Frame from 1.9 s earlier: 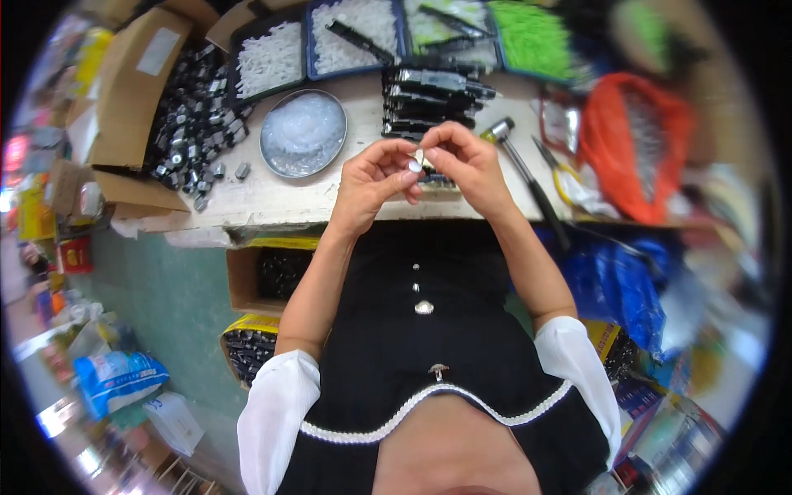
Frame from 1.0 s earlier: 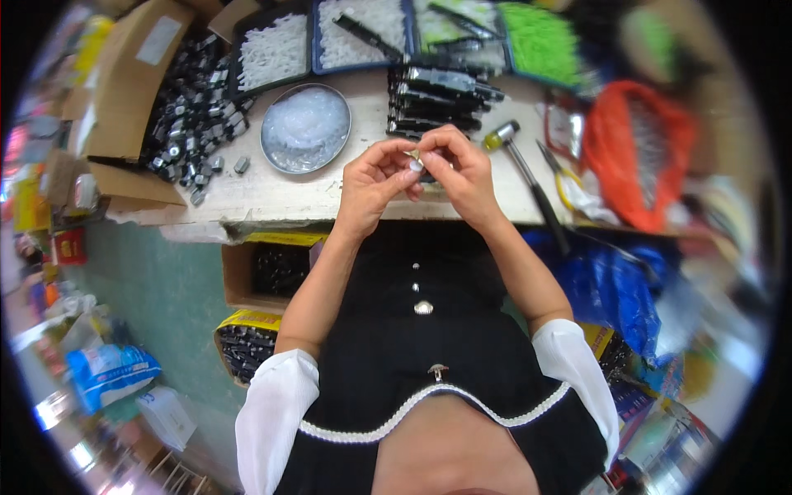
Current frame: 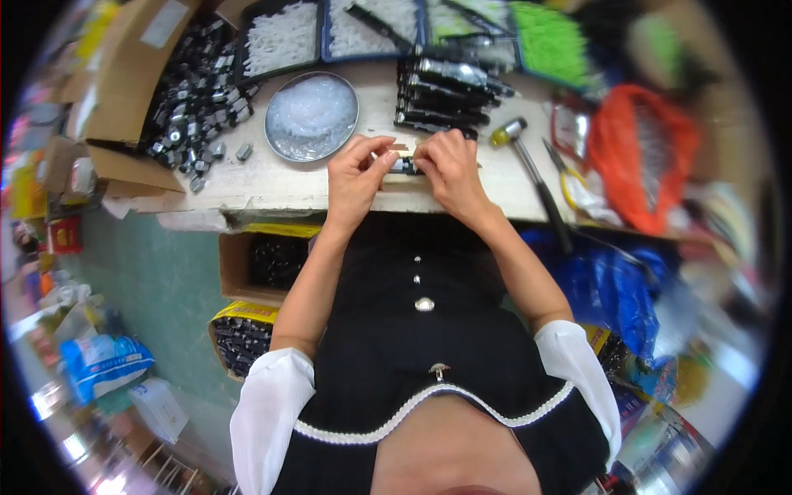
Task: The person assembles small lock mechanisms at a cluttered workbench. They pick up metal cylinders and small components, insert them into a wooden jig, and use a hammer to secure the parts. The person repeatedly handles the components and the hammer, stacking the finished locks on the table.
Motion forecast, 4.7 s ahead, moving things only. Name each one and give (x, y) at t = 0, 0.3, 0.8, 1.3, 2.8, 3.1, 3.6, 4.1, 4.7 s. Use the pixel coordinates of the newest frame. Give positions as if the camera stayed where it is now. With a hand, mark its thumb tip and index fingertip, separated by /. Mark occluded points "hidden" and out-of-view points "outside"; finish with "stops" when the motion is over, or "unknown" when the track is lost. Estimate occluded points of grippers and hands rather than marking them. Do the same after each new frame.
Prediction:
left hand: (397, 156)/(395, 141) (400, 166)/(401, 151) (422, 66)/(418, 60) (430, 13)/(430, 13) (426, 170)/(432, 155) (420, 168)/(426, 156) (414, 156)/(417, 149) (413, 180)/(414, 157) (414, 175)/(415, 161)
right hand: (419, 162)/(423, 160) (417, 162)/(417, 157) (557, 123)/(556, 116) (563, 121)/(563, 116) (444, 153)/(440, 149) (438, 154)/(436, 150) (430, 162)/(432, 152) (431, 171)/(429, 164) (496, 152)/(496, 146)

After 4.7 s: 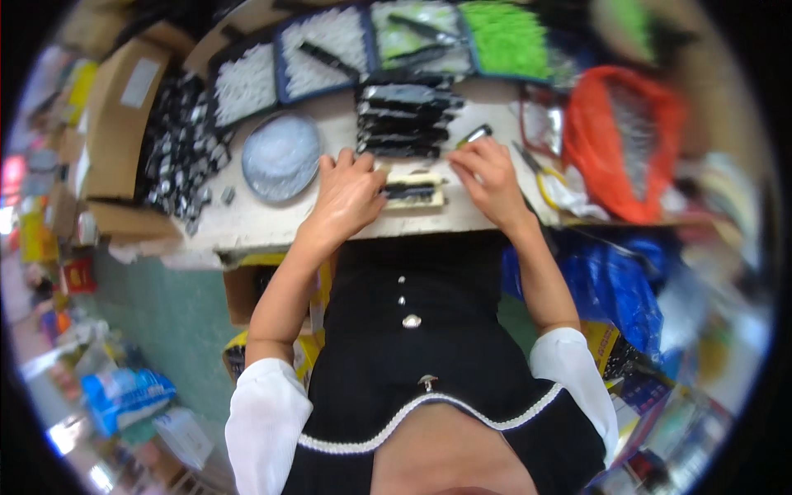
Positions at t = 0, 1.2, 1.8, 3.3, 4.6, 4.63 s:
left hand: (382, 199)/(381, 185) (501, 31)/(494, 27) (488, 74)/(491, 78) (385, 176)/(383, 167) (389, 197)/(386, 194) (388, 196)/(385, 194)
right hand: (460, 165)/(458, 159) (548, 118)/(544, 111) (535, 120)/(530, 114) (404, 163)/(398, 158) (403, 189)/(399, 184) (404, 189)/(400, 183)

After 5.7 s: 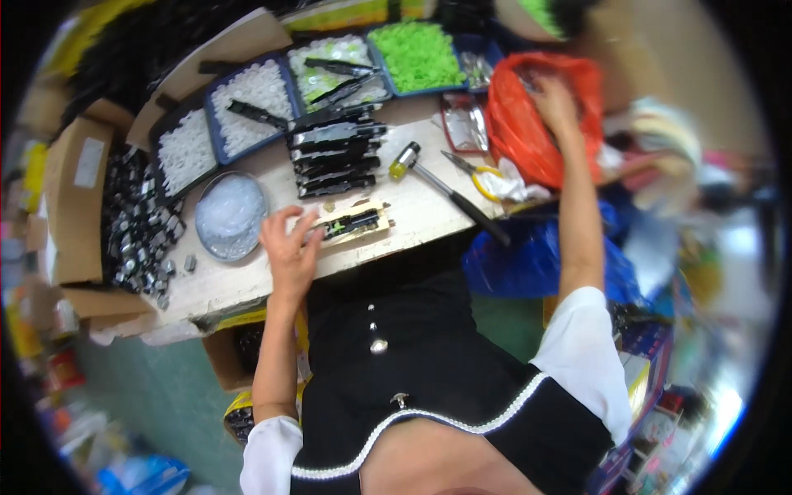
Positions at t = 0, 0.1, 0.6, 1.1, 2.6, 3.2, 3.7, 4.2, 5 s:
small white plastic piece: hidden hidden hidden (193, 137) (187, 244) (204, 244) (223, 230) (238, 238) (257, 233)
flat silver metal strip: hidden hidden hidden hidden hidden hidden hidden (428, 161) (310, 220)
left hand: (318, 230)/(316, 214) (273, 210)/(267, 195) (198, 145)/(188, 139) (200, 138)/(196, 134) (178, 246)/(173, 243) (206, 256)/(198, 241) (217, 237)/(221, 232) (231, 244)/(235, 239) (256, 237)/(253, 227)
right hand: (537, 93)/(535, 80) (536, 92)/(535, 76) (552, 100)/(559, 103) (565, 106)/(563, 105) (494, 118)/(492, 107) (473, 134)/(470, 123) (455, 150)/(449, 137) (429, 169)/(421, 156) (327, 227)/(318, 212)

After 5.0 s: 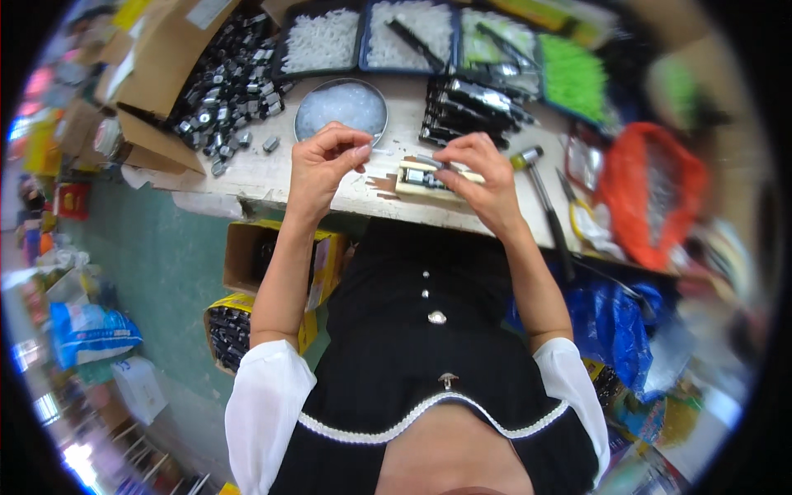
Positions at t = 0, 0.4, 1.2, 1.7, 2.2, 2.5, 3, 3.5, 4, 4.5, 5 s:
small white plastic piece: (370, 146) (387, 149) (422, 165) hidden hidden hidden hidden hidden hidden hidden hidden
flat silver metal strip: (429, 161) (430, 156) (439, 170) (473, 186) (461, 185) stops
left hand: (367, 149)/(369, 139) (385, 154)/(385, 144) (413, 172)/(419, 165) (435, 187)/(439, 169) (440, 190)/(443, 170) (440, 190)/(442, 174) (441, 190)/(441, 179) (440, 190)/(439, 181) (438, 189)/(439, 185) stops
right hand: (442, 176)/(442, 157) (437, 171)/(441, 153) (450, 183)/(450, 166) (491, 198)/(495, 187) (479, 191)/(482, 182) (478, 191)/(482, 182) (477, 191)/(481, 182) (476, 194)/(479, 183) (485, 191)/(484, 181) (489, 198)/(481, 188) (490, 199)/(474, 191)

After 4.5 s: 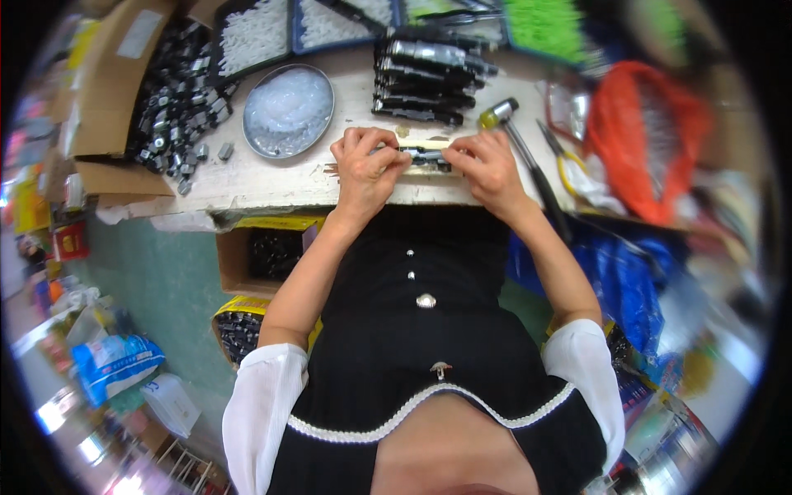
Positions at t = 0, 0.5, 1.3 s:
right hand: (462, 164)/(451, 155) (465, 166)/(445, 159) outside

